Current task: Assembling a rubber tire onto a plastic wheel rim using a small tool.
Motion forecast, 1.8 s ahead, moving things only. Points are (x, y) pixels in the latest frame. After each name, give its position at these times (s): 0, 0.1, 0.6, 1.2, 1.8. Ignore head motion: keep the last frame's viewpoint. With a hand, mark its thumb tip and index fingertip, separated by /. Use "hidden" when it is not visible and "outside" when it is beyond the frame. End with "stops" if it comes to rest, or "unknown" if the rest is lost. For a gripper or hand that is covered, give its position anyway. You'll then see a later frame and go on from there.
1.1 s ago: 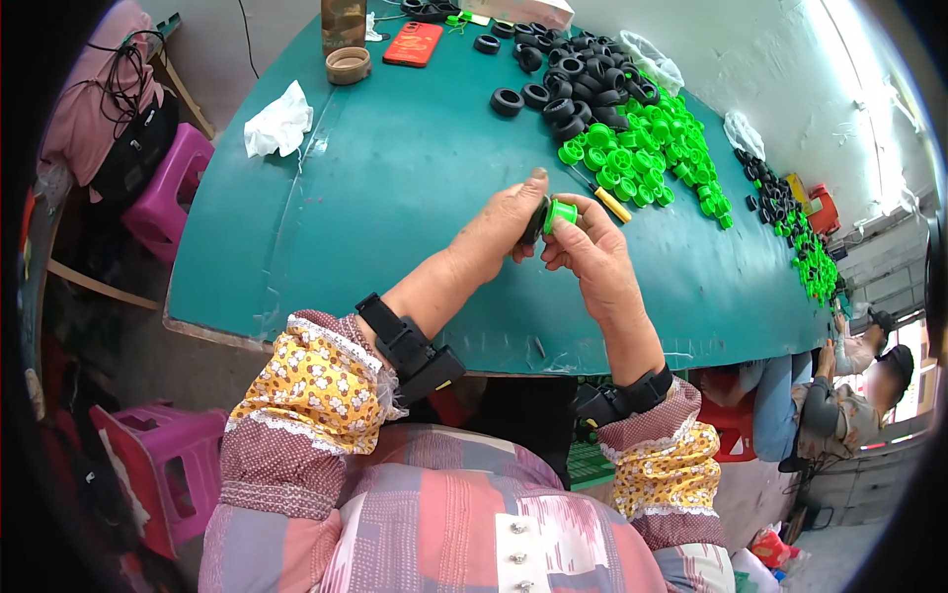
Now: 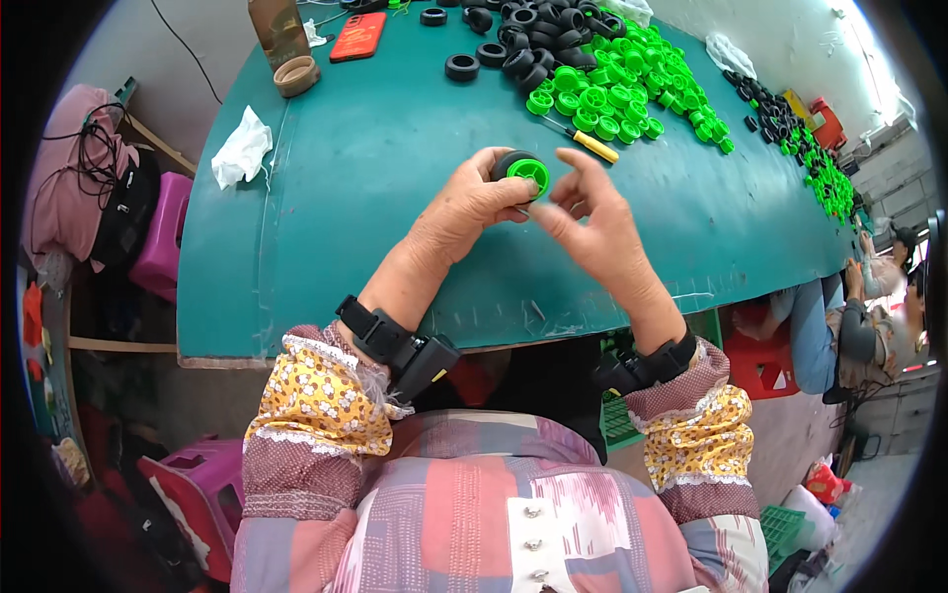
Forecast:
left hand: (540, 183)/(537, 167) (541, 186)/(540, 159) (545, 202)/(540, 163) (550, 208)/(546, 165) (536, 206)/(540, 165)
right hand: (539, 207)/(555, 164) (559, 184)/(555, 162) (549, 191)/(533, 178) (550, 192)/(534, 168) (543, 188)/(533, 177)

